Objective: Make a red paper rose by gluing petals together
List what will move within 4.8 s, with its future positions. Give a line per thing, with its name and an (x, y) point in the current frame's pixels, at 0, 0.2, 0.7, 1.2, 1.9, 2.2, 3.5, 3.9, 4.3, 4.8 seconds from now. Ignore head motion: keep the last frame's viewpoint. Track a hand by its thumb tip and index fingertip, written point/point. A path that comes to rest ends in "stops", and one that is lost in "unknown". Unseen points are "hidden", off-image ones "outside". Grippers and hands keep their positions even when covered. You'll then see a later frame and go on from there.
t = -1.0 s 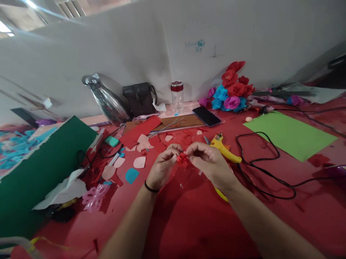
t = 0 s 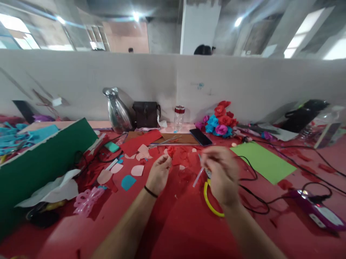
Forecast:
red paper rose on a stem: (171, 151) (174, 151) (181, 154) (181, 156) (181, 158) (181, 160) (183, 152) (184, 154) (184, 156) (172, 155)
left hand: (174, 158)/(169, 159) (176, 159)/(173, 162) (180, 162)/(175, 161) (179, 162)/(176, 160) (176, 162)/(175, 162) (174, 162)/(174, 162) (181, 161)/(180, 161) (183, 164)/(185, 164) (182, 163)/(182, 163) (174, 159)/(174, 156)

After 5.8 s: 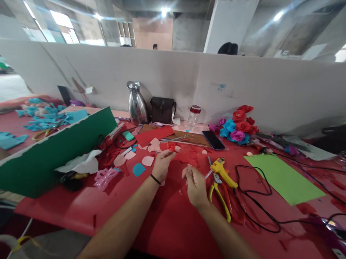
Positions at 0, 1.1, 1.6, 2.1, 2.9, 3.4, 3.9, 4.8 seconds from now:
red paper rose on a stem: (171, 147) (173, 140) (174, 142) (174, 142) (179, 144) (180, 143) (181, 145) (180, 148)
left hand: (177, 153)/(177, 152) (176, 150)/(174, 152) (176, 151)/(174, 152) (177, 151)/(175, 152) (186, 160)/(181, 156) (184, 159)/(180, 157) (185, 159)/(179, 157) (185, 157)/(183, 157)
right hand: (187, 169)/(184, 180) (170, 187)/(177, 198) (171, 184)/(173, 192) (171, 181)/(174, 188) (182, 168)/(180, 170) (181, 167)/(180, 173) (181, 168)/(181, 177) (183, 167)/(178, 167)

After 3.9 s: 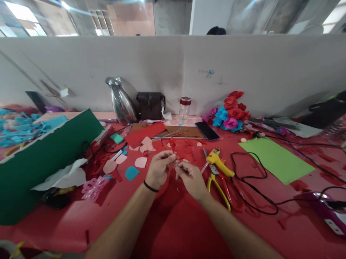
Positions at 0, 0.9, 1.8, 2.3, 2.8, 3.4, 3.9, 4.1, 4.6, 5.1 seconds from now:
red paper rose on a stem: (172, 142) (171, 145) (142, 136) (147, 140) (154, 140) (164, 141) stops
red paper petal: hidden hidden hidden (183, 151) (172, 147) (179, 158) stops
left hand: (178, 156)/(172, 155) (178, 155)/(176, 154) (149, 142)/(148, 144) (157, 145)/(154, 148) unknown
right hand: (175, 166)/(176, 175) (177, 165)/(172, 165) (181, 157)/(179, 157) (181, 153)/(179, 149) (169, 148)/(169, 149) (184, 156)/(183, 156) (183, 160)/(183, 158) (183, 160)/(183, 157) (183, 161)/(183, 159) (179, 164)/(179, 162)

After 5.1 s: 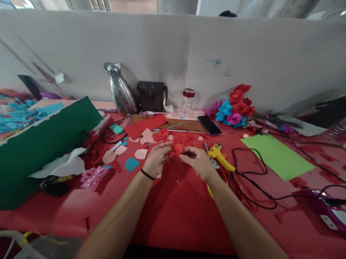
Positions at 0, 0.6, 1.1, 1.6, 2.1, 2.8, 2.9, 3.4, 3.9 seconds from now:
red paper rose on a stem: (164, 134) (162, 133) (171, 136) (166, 136) (165, 136) (166, 134) (169, 135) (169, 136) hidden
red paper petal: (178, 148) (179, 148) (183, 152) (180, 149) (181, 149) (185, 148) (185, 149) (183, 150) (182, 151)
left hand: (172, 150)/(175, 144) (175, 147)/(175, 144) (184, 152)/(182, 150) (179, 151)/(180, 148) (181, 152)/(180, 146) (184, 152)/(181, 148) (185, 155)/(184, 148) (182, 149)/(181, 151) unknown
right hand: (180, 157)/(180, 155) (184, 151)/(184, 152) (184, 153)/(183, 153) (182, 154)/(181, 151) (184, 153)/(181, 151) (189, 146)/(191, 146) (190, 146)/(191, 146) (182, 155)/(183, 146) (185, 156)/(183, 146)

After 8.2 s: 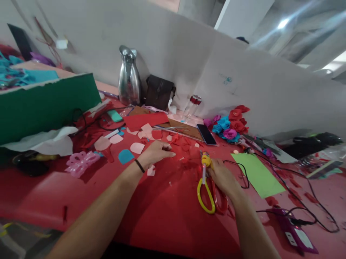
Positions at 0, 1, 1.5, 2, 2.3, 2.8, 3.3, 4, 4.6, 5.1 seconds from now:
red paper rose on a stem: hidden (182, 137) (189, 141) (190, 143) (191, 142) (191, 143) (191, 143) (191, 143) (192, 145) (194, 146)
yellow hot glue gun: (207, 160) (217, 167) stops
left hand: (176, 155)/(171, 155) (184, 147)/(179, 151) (189, 153)/(185, 158) (188, 153)/(184, 157) (188, 154)/(185, 156) (188, 154)/(185, 155) (189, 154)/(186, 157) (189, 154)/(185, 158) (189, 155)/(186, 158) (191, 156)/(186, 161)
right hand: (211, 168)/(208, 164) (200, 145)/(198, 155) (200, 146)/(195, 152) (199, 146)/(194, 153) (199, 146)/(194, 152) (200, 146)/(194, 154) (194, 153)/(195, 157) (192, 153)/(192, 152) (191, 152)/(191, 150) (200, 150)/(201, 143)

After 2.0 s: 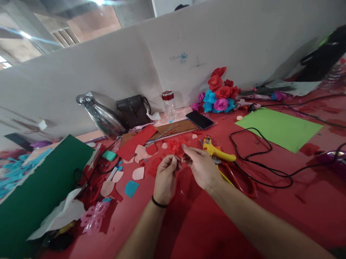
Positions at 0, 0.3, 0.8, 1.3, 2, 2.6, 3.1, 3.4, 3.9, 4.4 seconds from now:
right hand: (182, 146)/(184, 154) (181, 146)/(182, 154) (181, 147)/(182, 156) (181, 156)/(183, 160) (178, 157)/(178, 156) (176, 158)/(176, 155) (183, 151)/(183, 141) (177, 158)/(179, 153) (175, 161)/(176, 156) (176, 160)/(175, 156)

